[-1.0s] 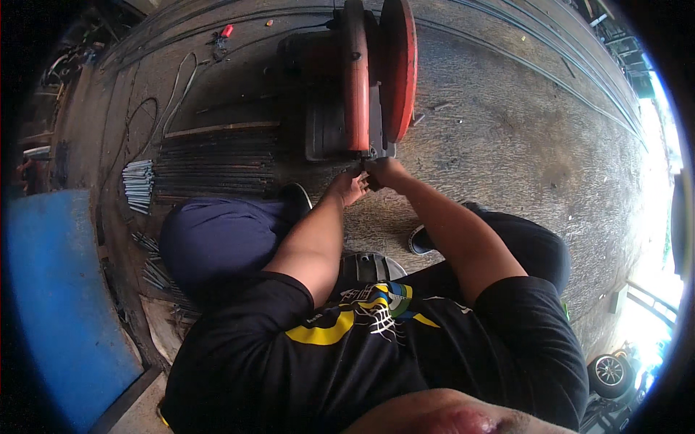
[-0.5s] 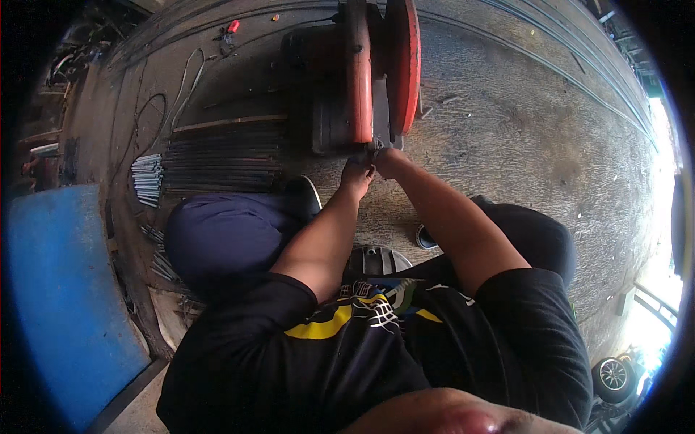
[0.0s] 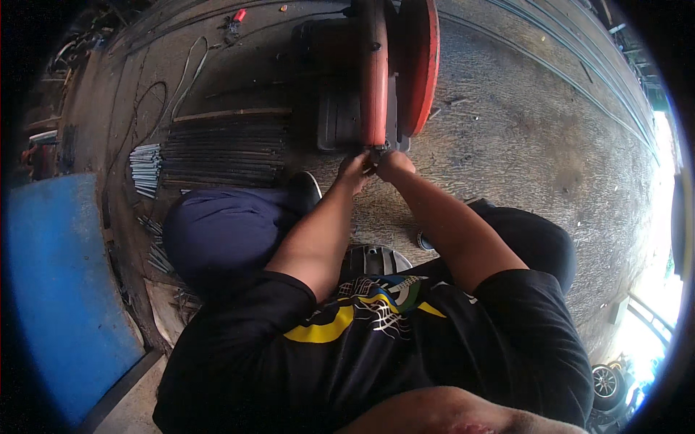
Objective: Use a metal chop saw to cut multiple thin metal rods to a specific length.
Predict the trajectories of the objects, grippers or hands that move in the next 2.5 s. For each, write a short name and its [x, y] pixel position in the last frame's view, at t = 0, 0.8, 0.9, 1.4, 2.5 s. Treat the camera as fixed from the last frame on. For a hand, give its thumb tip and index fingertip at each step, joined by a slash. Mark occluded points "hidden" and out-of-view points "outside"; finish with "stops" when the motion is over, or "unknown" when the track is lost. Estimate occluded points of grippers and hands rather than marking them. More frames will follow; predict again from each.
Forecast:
red chop saw head with handle: [393, 63] [393, 63] [393, 63] [393, 63] outside
left hand: [366, 149]/[369, 151] [368, 156]/[361, 156] [367, 159]/[356, 157] [329, 61]/[336, 63] outside
right hand: [378, 168]/[386, 162] [382, 165]/[388, 164] [385, 165]/[389, 162] [404, 118]/[411, 114] outside

